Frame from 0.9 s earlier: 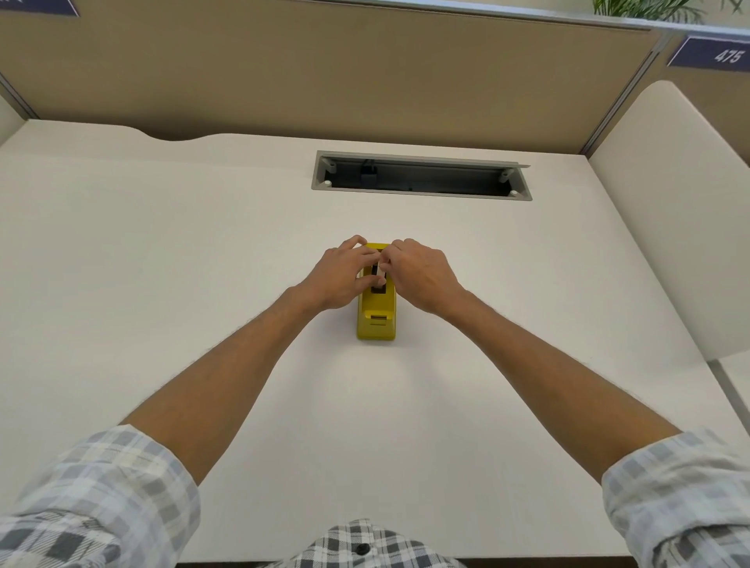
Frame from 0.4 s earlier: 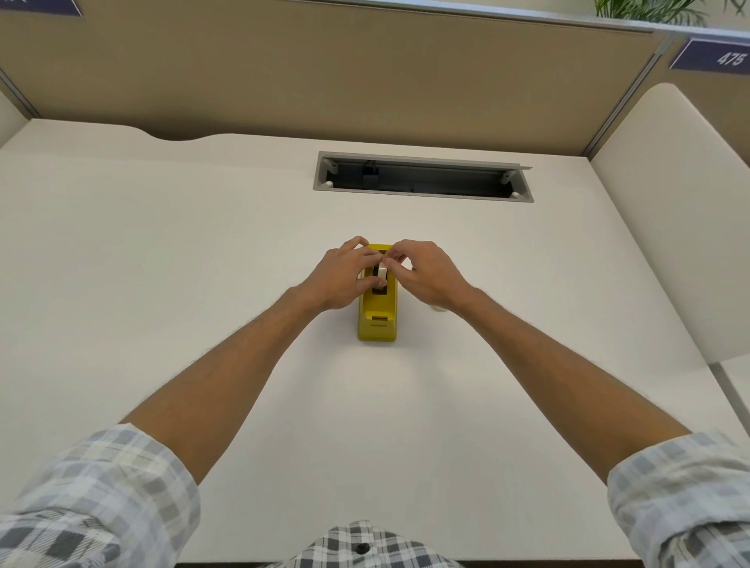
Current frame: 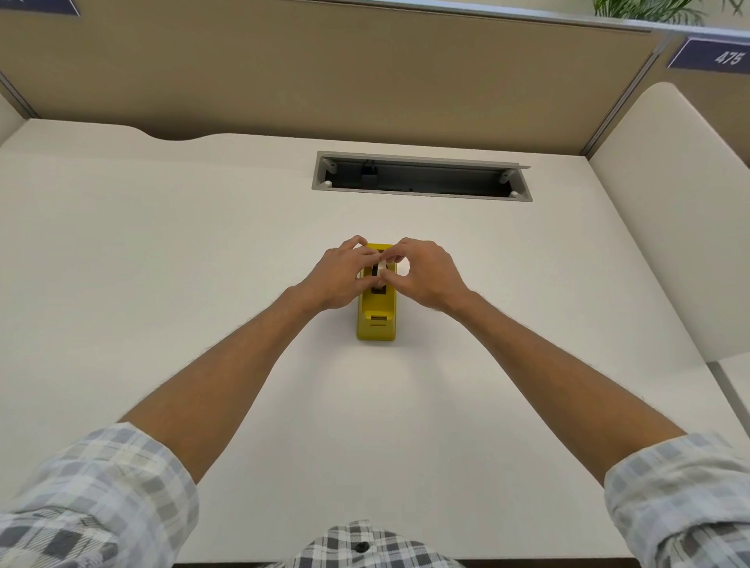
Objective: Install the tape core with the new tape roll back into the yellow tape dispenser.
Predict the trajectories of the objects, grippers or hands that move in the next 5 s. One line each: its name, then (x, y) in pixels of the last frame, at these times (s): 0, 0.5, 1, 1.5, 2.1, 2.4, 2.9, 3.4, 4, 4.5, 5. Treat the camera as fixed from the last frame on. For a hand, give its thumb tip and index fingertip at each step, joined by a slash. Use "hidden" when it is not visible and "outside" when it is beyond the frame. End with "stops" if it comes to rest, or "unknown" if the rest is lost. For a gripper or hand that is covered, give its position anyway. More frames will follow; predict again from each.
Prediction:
left hand: (383, 277)/(387, 257) (384, 277)/(387, 261) (384, 277)/(388, 260) (384, 279)/(386, 259) (387, 281)/(386, 261) (385, 283)/(388, 259) (374, 286)/(378, 248) (374, 287)/(375, 253) (367, 285)/(376, 254) stops
right hand: (381, 266)/(382, 259) (383, 259)/(385, 260) (381, 260)/(381, 261) (387, 259)/(384, 263) (389, 260)/(386, 260) (389, 258)/(387, 260) (388, 259)/(387, 261) (383, 278)/(386, 284) (386, 304)/(387, 306) (385, 301)/(387, 305) (386, 309)/(387, 316)

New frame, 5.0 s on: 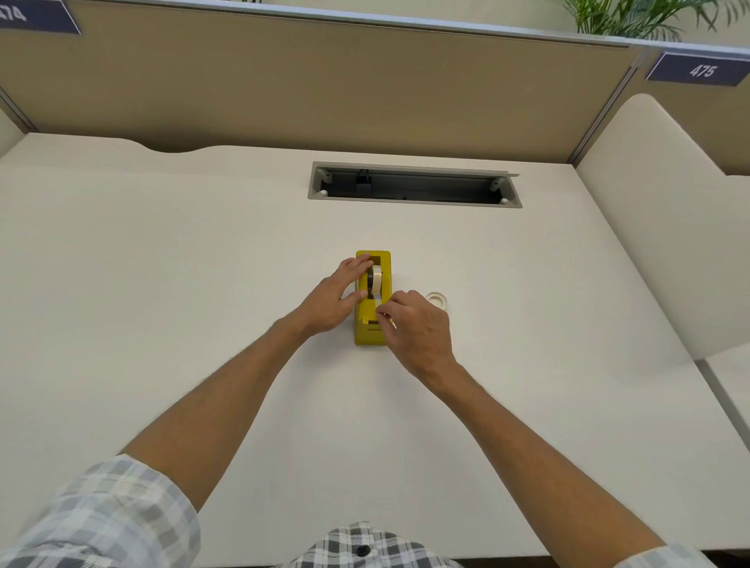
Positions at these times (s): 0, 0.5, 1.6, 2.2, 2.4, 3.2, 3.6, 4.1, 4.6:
left hand: (364, 290)/(370, 260) (364, 290)/(370, 260) (365, 291)/(370, 260) (365, 291)/(370, 260) (365, 291)/(370, 260) (367, 306)/(366, 290) (379, 330)/(370, 311) stops
right hand: (383, 313)/(383, 319) (382, 325)/(383, 329) (379, 337)/(384, 342) (375, 335)/(381, 341) (376, 334)/(382, 342) (383, 334)/(389, 341) (378, 333)/(392, 310) (381, 331)/(385, 314) (376, 331)/(380, 314)

